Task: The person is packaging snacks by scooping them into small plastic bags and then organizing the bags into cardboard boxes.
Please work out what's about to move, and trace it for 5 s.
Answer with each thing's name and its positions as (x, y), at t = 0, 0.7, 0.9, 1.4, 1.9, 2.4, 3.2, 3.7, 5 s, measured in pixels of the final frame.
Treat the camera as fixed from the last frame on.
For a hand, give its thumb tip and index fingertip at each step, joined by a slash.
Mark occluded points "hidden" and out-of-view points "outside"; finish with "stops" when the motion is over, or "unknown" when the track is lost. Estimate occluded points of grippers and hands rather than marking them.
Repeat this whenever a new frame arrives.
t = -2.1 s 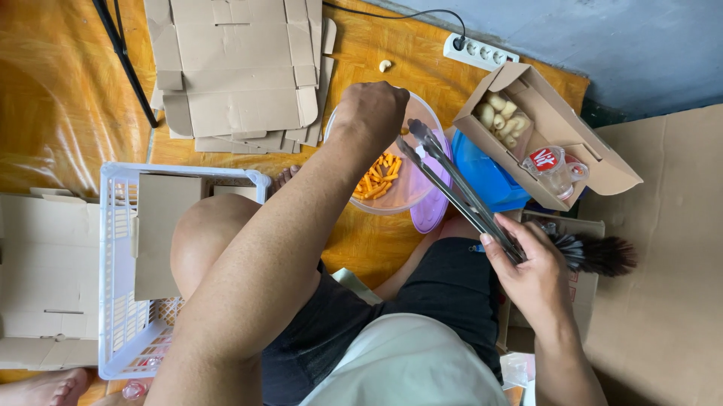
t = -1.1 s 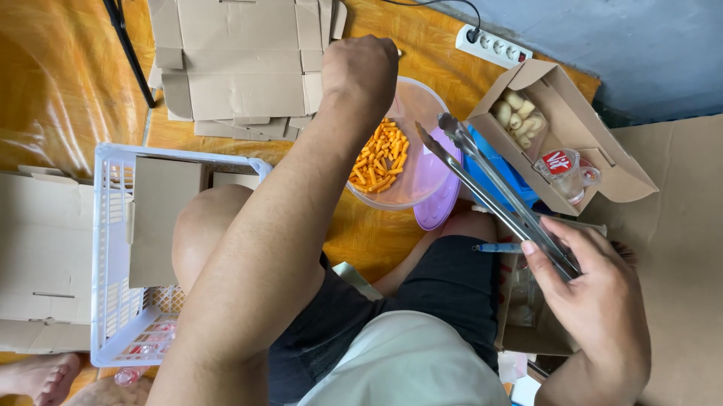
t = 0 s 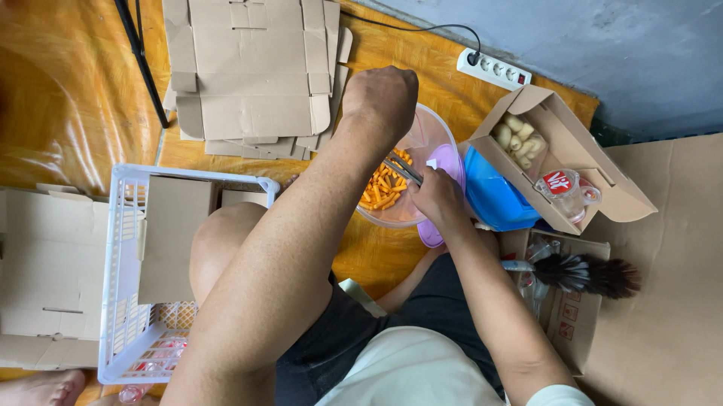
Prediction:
metal tongs: (403, 170) (387, 173) (385, 174) (389, 176) (387, 173) (395, 173) (388, 171) (401, 178) (478, 207)
small clear plastic bag: (413, 134) (412, 130) (411, 131) (415, 132) (414, 131) (414, 130) (413, 131) (412, 132) (404, 148)
left hand: (391, 98)/(388, 94) (384, 99)/(396, 108) (385, 100)/(395, 106) (387, 101)/(397, 108) (388, 99)/(397, 107) (389, 101)/(398, 108) (386, 102)/(396, 105) (387, 99)/(389, 100) (402, 119)/(397, 113)
right hand: (414, 184)/(422, 183) (393, 192)/(406, 185) (392, 190)/(405, 183) (395, 190)/(406, 186) (397, 192)/(407, 186) (404, 195)/(415, 186) (396, 189)/(406, 183) (416, 198)/(423, 190) (506, 263)/(521, 235)

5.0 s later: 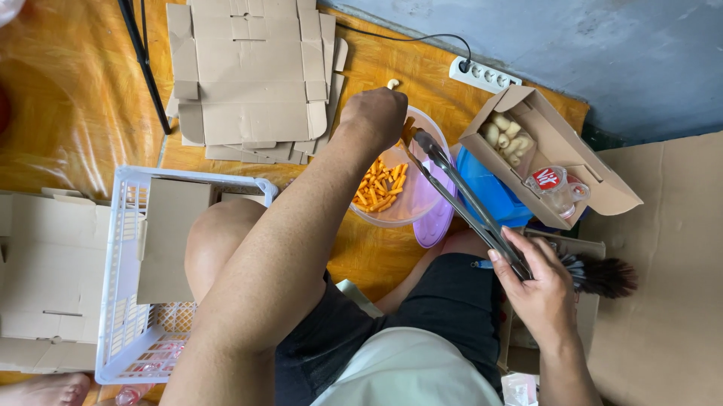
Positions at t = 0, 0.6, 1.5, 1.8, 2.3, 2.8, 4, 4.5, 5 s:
metal tongs: (465, 204) (466, 207) (427, 200) (384, 185) (379, 179) (394, 188) (467, 194) (474, 197) (472, 191)
small clear plastic bag: (394, 150) (392, 152) (405, 124) (397, 127) (396, 129) (394, 129) (397, 152) stops
bunch of orange snack sticks: hidden hidden hidden hidden hidden hidden (404, 145) (411, 143) (411, 128)
left hand: (392, 123)/(388, 117) (391, 126)/(383, 121) (385, 90)/(387, 87) (375, 93)/(376, 90) (374, 93)/(374, 90) (375, 96)/(375, 92) (388, 123)/(384, 119) (390, 123)/(387, 119) (391, 124)/(390, 119)
right hand: (494, 258)/(507, 230) (494, 260)/(505, 233) (449, 227)/(458, 212) (399, 202)/(407, 193) (392, 196)/(399, 184) (413, 206)/(419, 196) (502, 240)/(515, 207) (513, 245)/(526, 213) (506, 250)/(514, 221)

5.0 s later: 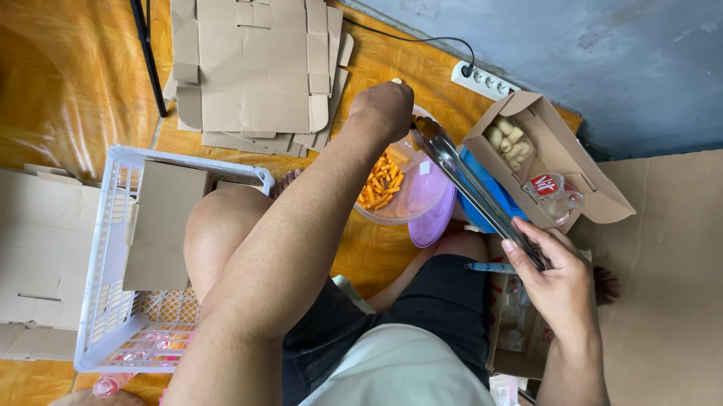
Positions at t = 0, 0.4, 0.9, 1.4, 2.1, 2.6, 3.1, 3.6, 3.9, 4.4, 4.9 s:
metal tongs: (477, 189) (478, 190) (432, 190) (392, 164) (392, 168) (451, 202) (479, 194) (483, 190) (498, 188) (394, 179) (379, 165)
small clear plastic bag: (401, 149) (402, 149) (418, 108) (415, 107) (409, 111) (405, 119) (403, 138) (402, 133) (410, 99) (404, 111) (404, 113)
bunch of orange snack sticks: hidden hidden hidden hidden hidden (410, 149) (426, 120) hidden hidden hidden hidden
left hand: (398, 119)/(396, 114) (388, 114)/(394, 113) (396, 71)/(401, 64) (393, 68)/(394, 68) (391, 75)/(391, 74) (387, 82)/(387, 85) (393, 99)/(393, 100) (390, 100)/(394, 98) (386, 70)/(390, 68) (381, 71)/(384, 71) (382, 77)/(383, 75)
right hand: (507, 249)/(517, 221) (510, 248)/(521, 221) (452, 221)/(464, 202) (401, 179)/(409, 173) (406, 185)/(411, 178) (469, 239)/(479, 221) (502, 249)/(517, 225) (505, 251)/(524, 226) (509, 242)/(529, 221) (411, 200)/(422, 193) (395, 187)/(405, 168)

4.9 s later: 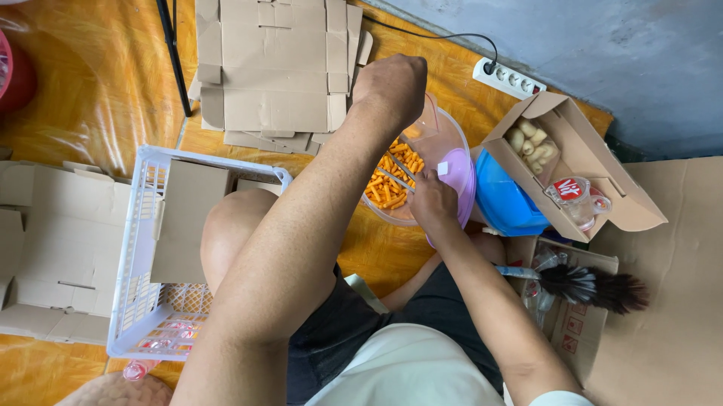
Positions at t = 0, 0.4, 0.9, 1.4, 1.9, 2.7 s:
metal tongs: (396, 173) (401, 175) (417, 180) (497, 203) (480, 189) (431, 191)
small clear plastic bag: (420, 123) (421, 127) (418, 127) (411, 138) (417, 136) (417, 118)
bunch of orange snack sticks: hidden hidden (390, 154) (453, 139) (427, 130) hidden
left hand: (399, 87)/(400, 86) (399, 89)/(401, 86) (404, 89)/(402, 83) (395, 99)/(402, 96) (406, 112)/(409, 111) (395, 83)/(398, 80)
right hand: (412, 195)/(422, 177) (416, 194)/(422, 184) (438, 202)/(440, 196) (515, 253)/(529, 233) (505, 254)/(518, 231) (448, 214)/(459, 210)

